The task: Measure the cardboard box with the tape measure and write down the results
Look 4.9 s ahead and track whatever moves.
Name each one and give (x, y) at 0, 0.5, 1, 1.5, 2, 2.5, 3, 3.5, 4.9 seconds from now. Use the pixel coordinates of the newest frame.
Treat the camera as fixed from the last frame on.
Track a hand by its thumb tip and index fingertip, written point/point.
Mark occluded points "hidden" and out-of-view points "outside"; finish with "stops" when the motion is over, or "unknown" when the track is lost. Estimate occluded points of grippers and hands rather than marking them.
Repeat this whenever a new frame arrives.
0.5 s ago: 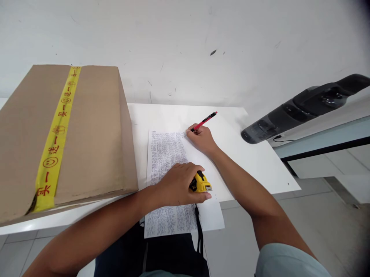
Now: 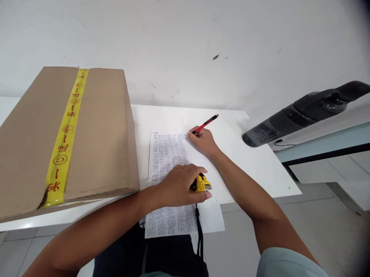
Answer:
yellow tape measure: (201, 183) (201, 183) (199, 185) (198, 185) (199, 185) (205, 204) outside hidden hidden
red and black pen: (205, 124) (205, 123) (204, 122) (204, 123) (204, 123) (185, 133) (191, 126) stops
left hand: (212, 197)/(208, 175) (208, 195)/(208, 176) (206, 194)/(211, 182) (206, 195)/(211, 183) (208, 196)/(214, 193) (215, 197)/(216, 190) outside (138, 246)/(137, 251) unknown
right hand: (188, 135)/(189, 136) (189, 134)/(190, 136) (190, 134)/(190, 136) (190, 134)/(191, 136) (190, 134)/(191, 136) (190, 129)/(186, 122) outside/(145, 242) (143, 268)/(137, 257) unknown

